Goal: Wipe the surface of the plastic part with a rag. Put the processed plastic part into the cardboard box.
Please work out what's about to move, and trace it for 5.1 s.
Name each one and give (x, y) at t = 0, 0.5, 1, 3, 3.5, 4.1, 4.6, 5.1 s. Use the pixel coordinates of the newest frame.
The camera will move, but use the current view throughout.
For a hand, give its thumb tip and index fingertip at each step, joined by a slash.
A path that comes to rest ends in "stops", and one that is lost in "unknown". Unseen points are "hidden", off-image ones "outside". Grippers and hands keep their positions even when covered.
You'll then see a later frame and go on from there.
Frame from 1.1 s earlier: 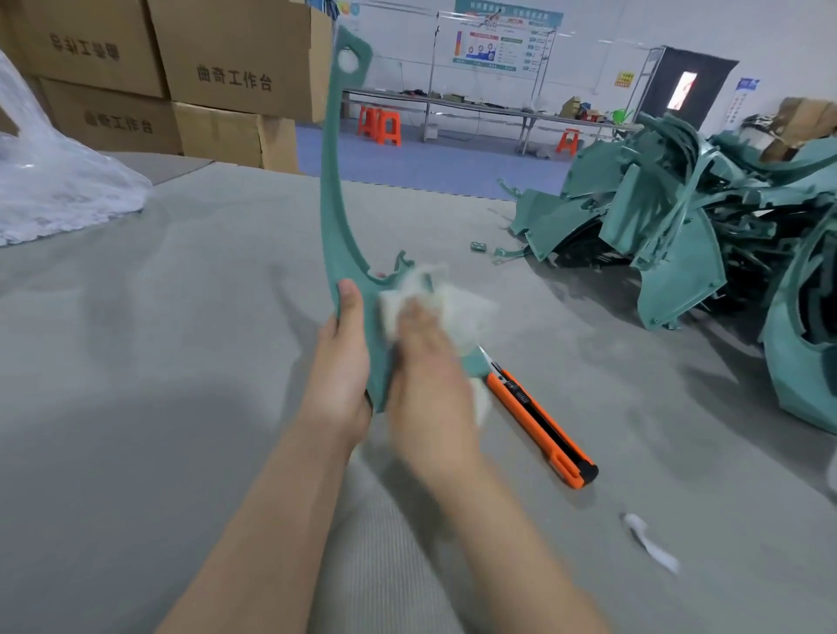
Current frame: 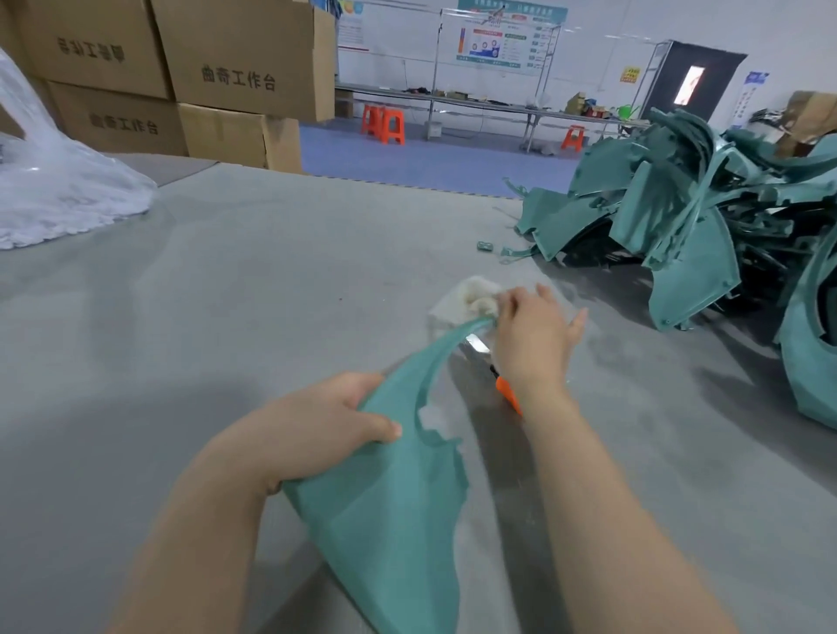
teal curved plastic part: (399, 457) (397, 426) (366, 447) (426, 347) (409, 331) (388, 312) outside hidden
off-white rag: (471, 305) (415, 285) (469, 377) (476, 315) (348, 340) (472, 310) (387, 371) hidden
left hand: (407, 434)/(420, 418) (423, 368)/(435, 356) (398, 376)/(384, 386) (394, 301)/(410, 317) unknown
right hand: (515, 288)/(498, 299) (402, 303)/(392, 326) (501, 272)/(497, 325) (472, 304)/(472, 308) (364, 304)/(355, 269) (485, 287)/(482, 272) (226, 254)/(250, 256) unknown

